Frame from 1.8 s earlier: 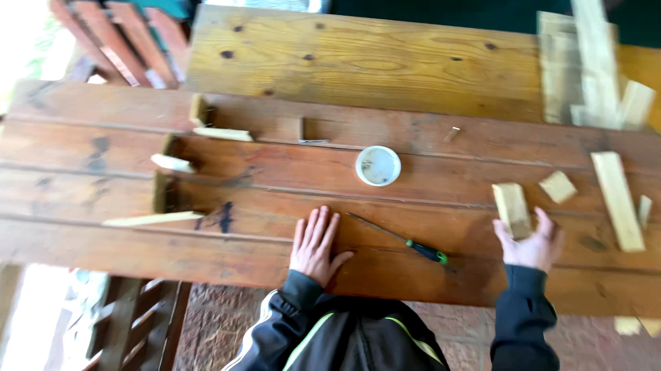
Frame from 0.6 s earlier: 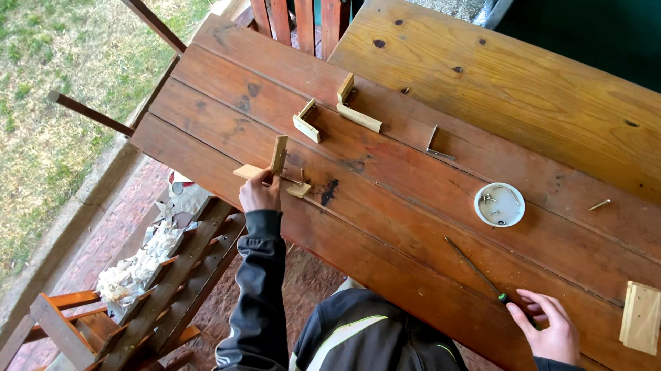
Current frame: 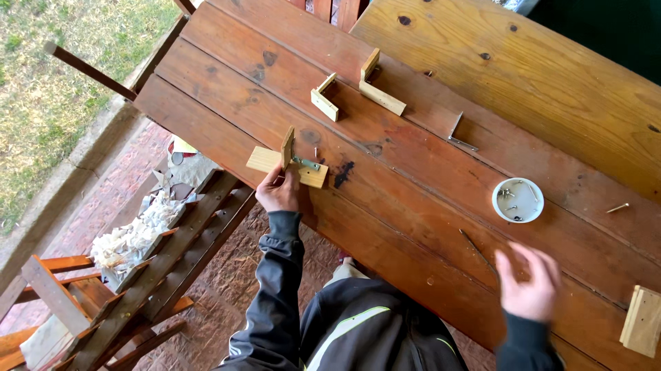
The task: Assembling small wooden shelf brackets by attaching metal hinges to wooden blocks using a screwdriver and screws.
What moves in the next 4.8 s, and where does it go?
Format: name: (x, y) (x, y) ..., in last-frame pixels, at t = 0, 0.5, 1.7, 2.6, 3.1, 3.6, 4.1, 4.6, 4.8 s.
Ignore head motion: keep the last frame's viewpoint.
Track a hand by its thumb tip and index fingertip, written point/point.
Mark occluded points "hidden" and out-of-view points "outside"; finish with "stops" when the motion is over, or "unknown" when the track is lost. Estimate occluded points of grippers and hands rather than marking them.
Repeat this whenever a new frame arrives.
screwdriver with black and green handle: (483, 258) (483, 258) (483, 258) (483, 258) (483, 258) (506, 290) (605, 344) (567, 317) (567, 316)
long wooden plank with screw holes: (287, 167) (283, 175) (449, 241) (462, 269) (468, 272) (478, 270) (466, 273) stops
small wooden block: (287, 148) (289, 158) (455, 234) (465, 272) (466, 271) (478, 273) (463, 271) stops
metal L-shaped bracket: (304, 162) (303, 169) (467, 245) (480, 273) (481, 272) (496, 275) (482, 274) stops
left hand: (292, 167)/(285, 161) (293, 173)/(281, 165) (448, 252)/(437, 233) (431, 277)/(463, 255) (436, 287)/(464, 255) (442, 286)/(455, 240) (439, 278)/(463, 255) stops
right hand: (492, 253)/(510, 243) (310, 152)/(315, 147) (468, 258)/(470, 252) (479, 284)/(480, 274) (483, 284)/(485, 275) (518, 315)/(537, 303) (639, 355)/outside (571, 315)/(606, 313) (568, 313)/(601, 312)

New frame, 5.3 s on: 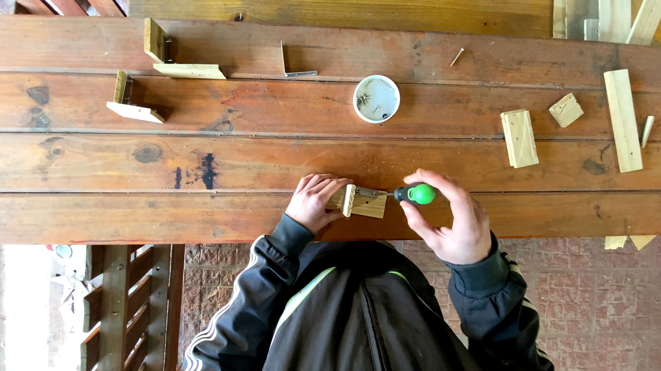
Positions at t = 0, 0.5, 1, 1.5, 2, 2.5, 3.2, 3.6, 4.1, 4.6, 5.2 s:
screwdriver with black and green handle: (401, 194) (414, 197) (424, 188) (445, 181) (482, 175) (449, 148) (449, 148) (449, 148) (502, 151) (453, 146) (400, 162)
small metal screw: (374, 194) (373, 193) (373, 195) (373, 195) (373, 194) (374, 194) (379, 118) hidden hidden hidden hidden
right hand: (397, 200)/(414, 166) (403, 207)/(416, 181) (407, 217)/(416, 193) (420, 222)/(411, 207) (466, 202)/(476, 199) (390, 206)/(397, 192) (381, 123)/(382, 121) (427, 177)/(434, 166) (454, 202)/(471, 185) (412, 177)/(423, 168) (371, 188)/(381, 158)

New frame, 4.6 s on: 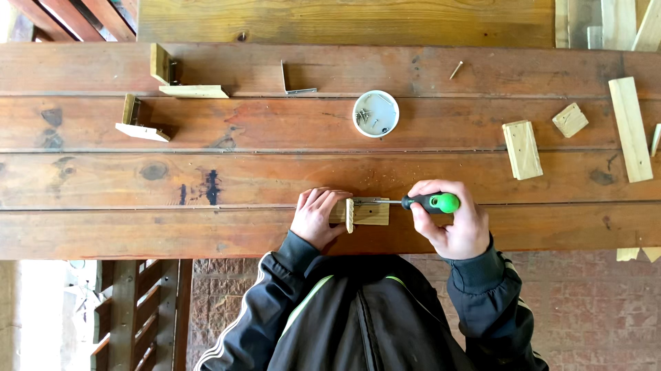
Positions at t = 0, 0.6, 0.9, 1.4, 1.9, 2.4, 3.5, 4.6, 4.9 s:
screwdriver with black and green handle: (407, 203) (366, 204) (341, 207) (327, 212) hidden hidden (393, 233) (407, 213) (405, 208)
right hand: (405, 197)/(415, 189) (365, 208)/(373, 179) (370, 215)/(369, 194) (371, 210)/(364, 179) (358, 212)/(361, 180) (360, 214)/(367, 193) (367, 179)/(366, 153) (363, 202)/(373, 159) (370, 197)/(371, 166)

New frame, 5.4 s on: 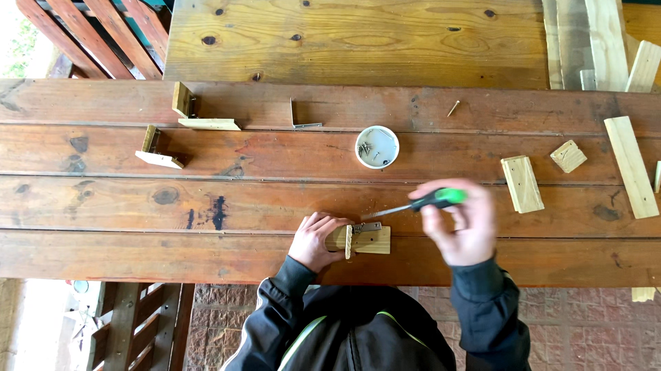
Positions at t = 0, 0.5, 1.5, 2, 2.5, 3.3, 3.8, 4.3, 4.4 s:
screwdriver with black and green handle: (415, 205) (425, 224) (444, 186) stops
long wooden plank with screw holes: (353, 239) (353, 240) (353, 240) (353, 241) (417, 216) (517, 173) stops
small wooden block: (348, 241) (346, 243) (348, 243) (341, 246) (325, 242) (351, 235) (376, 214) (373, 216) (370, 217)
metal L-shaped bracket: (366, 227) (365, 229) (366, 227) (364, 230) (357, 224) (375, 246) (372, 241) (354, 235) (356, 232)
small metal screw: (362, 227) (361, 228) (378, 155) hidden hidden hidden hidden hidden hidden
left hand: (347, 254)/(349, 224) (351, 257)/(350, 226) (348, 254)/(350, 225) (356, 260)/(352, 226) (359, 263)/(346, 222) (357, 278)/(374, 246) (353, 232)/(353, 239) (356, 241)/(356, 198) (354, 241)/(360, 200)
right hand: (419, 206)/(438, 174) (423, 232)/(430, 225) (382, 162)/(383, 157) (376, 260)/(380, 217) (437, 250)/(463, 223) (425, 214)/(424, 200) (372, 227)/(380, 230) (363, 224)/(387, 205) (364, 226)/(387, 207)

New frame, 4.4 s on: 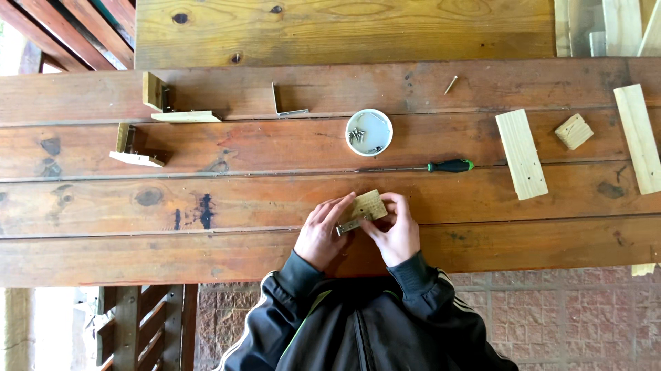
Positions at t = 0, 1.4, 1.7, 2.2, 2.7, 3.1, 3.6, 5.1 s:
screwdriver with black and green handle: (427, 167) (410, 235) (395, 237) (396, 242) (398, 246) (393, 247) (395, 248) (353, 279)
small metal screw: (366, 216) (370, 224) (366, 226) (365, 229) stops
left hand: (349, 234)/(353, 193) (355, 235)/(350, 230) (354, 234)/(350, 230) (355, 234)/(349, 230) (355, 235)/(350, 230) (354, 233)/(350, 230) (354, 234)/(350, 230) (361, 234)/(360, 227)
right hand: (359, 218)/(382, 197) (424, 218)/(433, 207) (405, 217)/(420, 208) (399, 230)/(427, 216) (401, 234)/(433, 218) (397, 234)/(430, 216) (400, 232)/(434, 216) (383, 261)/(414, 224)

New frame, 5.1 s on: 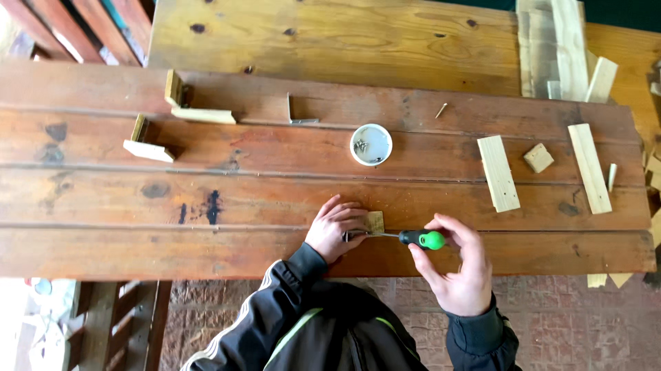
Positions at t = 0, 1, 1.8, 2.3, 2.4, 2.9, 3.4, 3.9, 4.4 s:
screwdriver with black and green handle: (404, 237) (391, 233) (392, 235) (410, 236) (408, 235) (457, 244) (402, 223) stops
small metal screw: (369, 234) (366, 234) (368, 233) (370, 235) (370, 235) (370, 232) (368, 234) (364, 237) (377, 148)
right hand: (405, 243)/(435, 209) (389, 233)/(400, 208) (392, 240)/(404, 220) (403, 242)/(420, 227) (409, 246)/(419, 230) (475, 254)/(491, 249) (380, 236)/(386, 224) (363, 245)/(366, 234) (380, 159)/(383, 155)

